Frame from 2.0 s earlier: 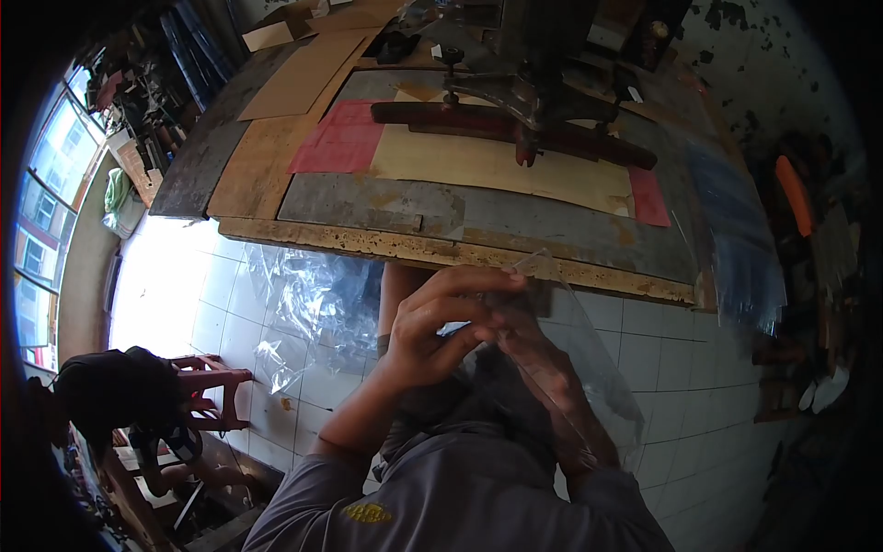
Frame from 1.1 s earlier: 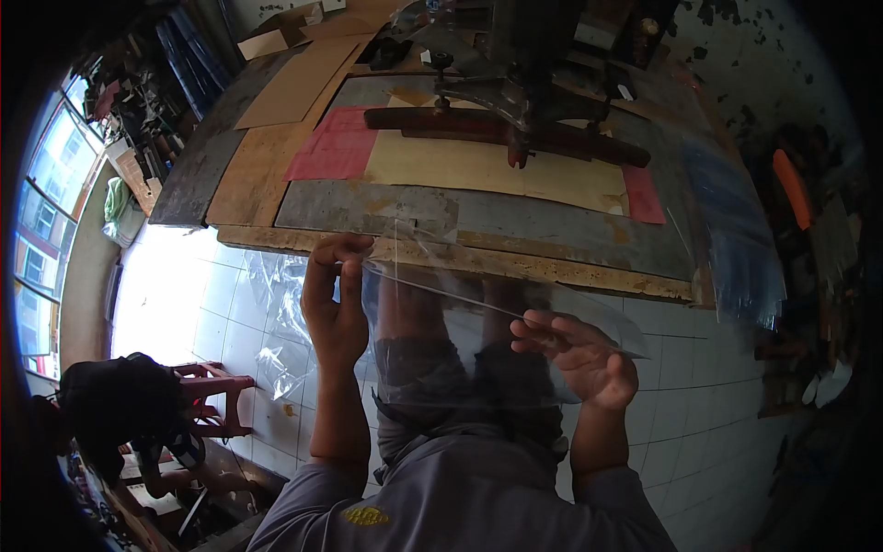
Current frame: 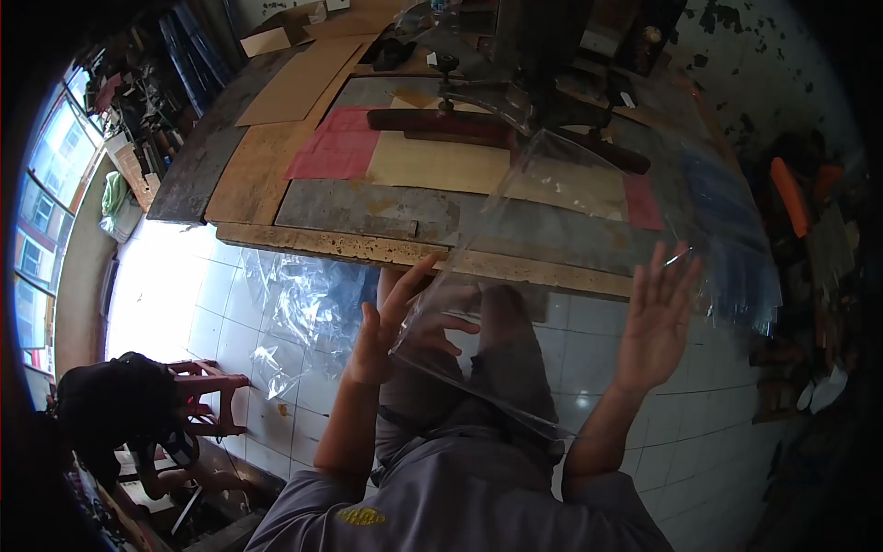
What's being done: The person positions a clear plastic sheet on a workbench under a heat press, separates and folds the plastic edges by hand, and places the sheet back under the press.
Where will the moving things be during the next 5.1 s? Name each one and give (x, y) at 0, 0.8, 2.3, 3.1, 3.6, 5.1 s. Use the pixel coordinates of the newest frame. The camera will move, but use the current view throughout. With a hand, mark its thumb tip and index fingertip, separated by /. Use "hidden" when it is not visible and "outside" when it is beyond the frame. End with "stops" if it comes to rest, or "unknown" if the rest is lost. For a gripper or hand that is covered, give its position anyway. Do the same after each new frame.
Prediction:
clear plastic sleeve: (545, 283) (630, 341) (546, 358) (506, 350) (494, 347) (531, 370)
left hand: (358, 305)/(438, 262) (532, 445)/(560, 359) (483, 360)/(489, 327) (453, 317)/(447, 299) (387, 274)/(394, 277) (455, 313)/(467, 303)
right hand: (692, 299)/(690, 253) (708, 318)/(648, 274) (556, 313)/(477, 347) (571, 323)/(511, 341) (645, 303)/(609, 308) (469, 394)/(465, 310)

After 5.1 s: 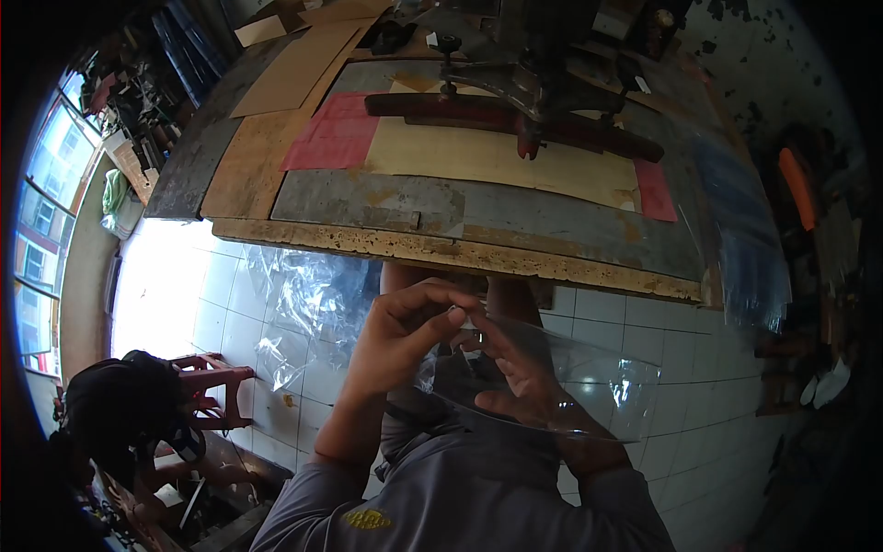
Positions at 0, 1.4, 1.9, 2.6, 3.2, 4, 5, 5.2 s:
clear plastic sleeve: (541, 375) (513, 344) (522, 338) (237, 367) (247, 287) hidden hidden hidden
left hand: (461, 315)/(473, 304) (393, 295)/(401, 293) (386, 298)/(392, 296) (154, 408)/(155, 404) (191, 274)/(191, 272) (351, 314)/(339, 308) (375, 252)/(366, 225) (375, 254)/(367, 225)
right hand: (475, 399)/(472, 310) (656, 344)/(652, 278) (676, 355)/(665, 270) (531, 328)/(531, 286) (556, 293)/(579, 254) (552, 284)/(576, 250) (551, 288)/(575, 265) (550, 289)/(577, 264)

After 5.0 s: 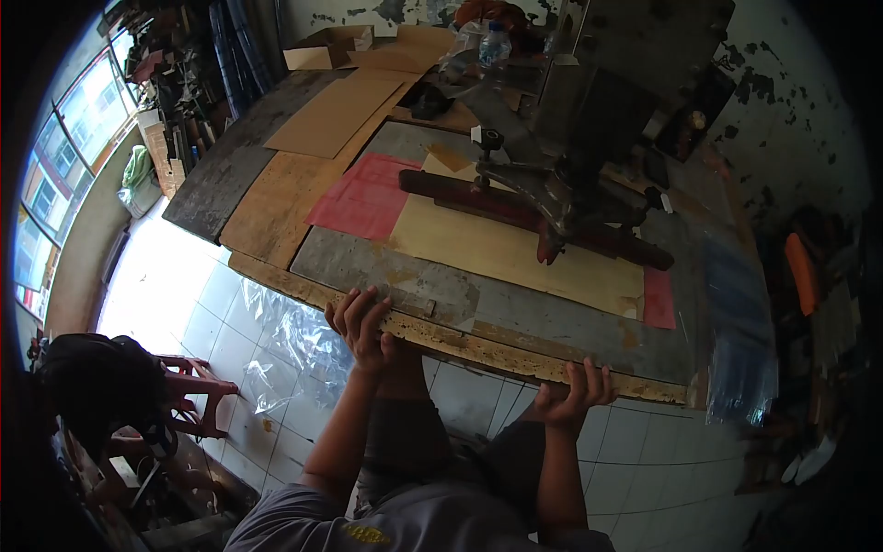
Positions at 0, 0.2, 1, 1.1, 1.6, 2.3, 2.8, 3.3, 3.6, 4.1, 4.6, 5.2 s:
clear plastic sheet: hidden hidden hidden hidden (740, 325) (740, 385) (691, 487) (641, 502) (641, 484) (597, 456) (577, 438) (571, 463)
right hand: (546, 385)/(571, 366) (544, 385)/(573, 366) (637, 387)/(650, 368) (705, 367)/(723, 354) (737, 374)/(744, 370) (825, 422)/(833, 398) unknown

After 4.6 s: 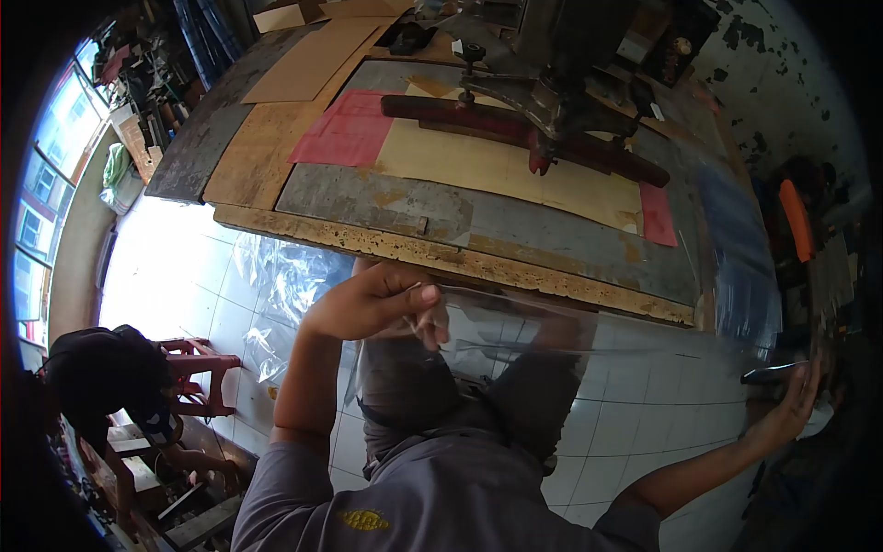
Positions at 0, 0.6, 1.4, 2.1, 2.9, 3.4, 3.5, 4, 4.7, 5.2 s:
clear plastic sheet: (593, 348) (590, 376) (541, 383) (529, 383) (530, 407) (532, 367) (532, 369) (554, 378) (558, 396) (535, 275)
left hand: (439, 296)/(426, 325) (392, 293)/(385, 348) (469, 348)/(478, 351) (450, 358)/(457, 369) (518, 378)/(522, 403) (508, 385)/(521, 379) (509, 384)/(522, 377) (537, 382)/(555, 351) (497, 368)/(490, 356) (455, 208)/(451, 201)
right hand: (807, 367)/(817, 357) (775, 400)/(798, 394) (642, 399)/(648, 396) (630, 396)/(636, 390) (575, 443)/(582, 379) (520, 392)/(538, 365) (523, 388)/(534, 366) (582, 379)/(585, 354) (649, 352)/(648, 336) (630, 219)/(624, 216)

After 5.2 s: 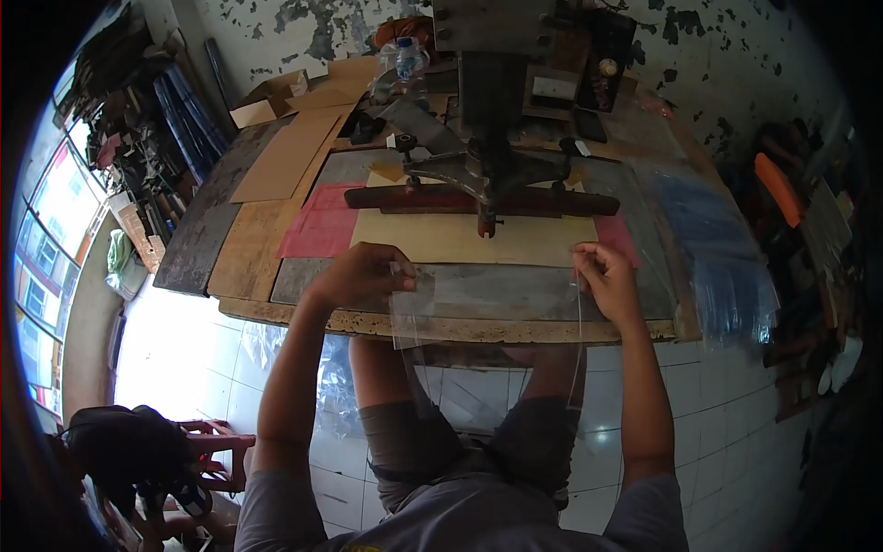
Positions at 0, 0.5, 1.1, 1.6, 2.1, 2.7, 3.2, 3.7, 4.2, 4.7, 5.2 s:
left hand: (413, 284)/(410, 278) (409, 273)/(406, 251) (409, 273)/(403, 252) (412, 288)/(405, 264) (409, 290)/(402, 268) (408, 286)/(409, 265) (408, 289)/(409, 270) (412, 294)/(413, 273) stops
right hand: (577, 256)/(572, 255) (574, 262)/(567, 244) (574, 260)/(566, 248) (572, 272)/(567, 267) (575, 274)/(567, 265) (569, 280)/(571, 277) (565, 303)/(572, 301) (573, 279)/(582, 289) (580, 289)/(583, 295) (575, 300)/(590, 307) (575, 299)/(591, 305)

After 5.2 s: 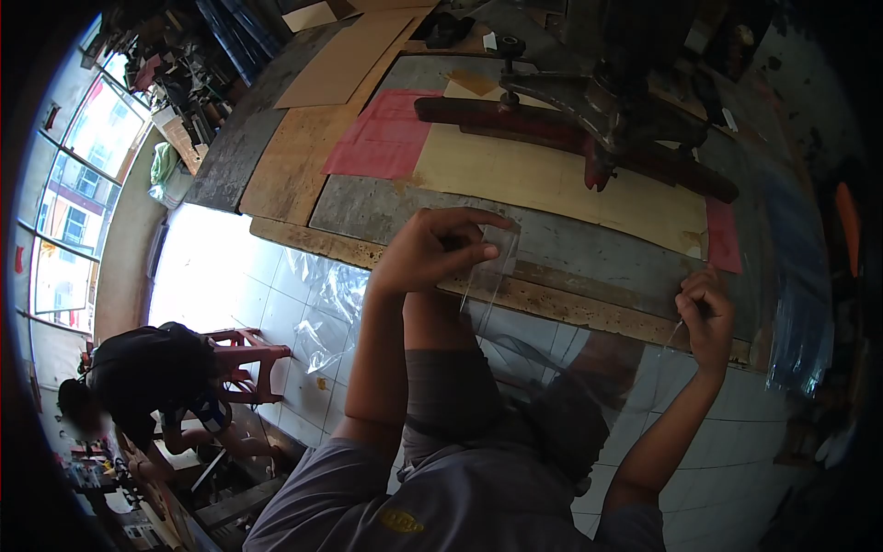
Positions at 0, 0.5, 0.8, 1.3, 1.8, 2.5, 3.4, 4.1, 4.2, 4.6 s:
right hand: (678, 298)/(691, 310) (678, 302)/(694, 312) (679, 306)/(694, 314) (679, 306)/(694, 314) (676, 308)/(693, 315) (676, 310)/(691, 317) (696, 291)/(696, 297) (726, 304)/(693, 325) (721, 309)/(689, 326) (698, 324)/(699, 346)

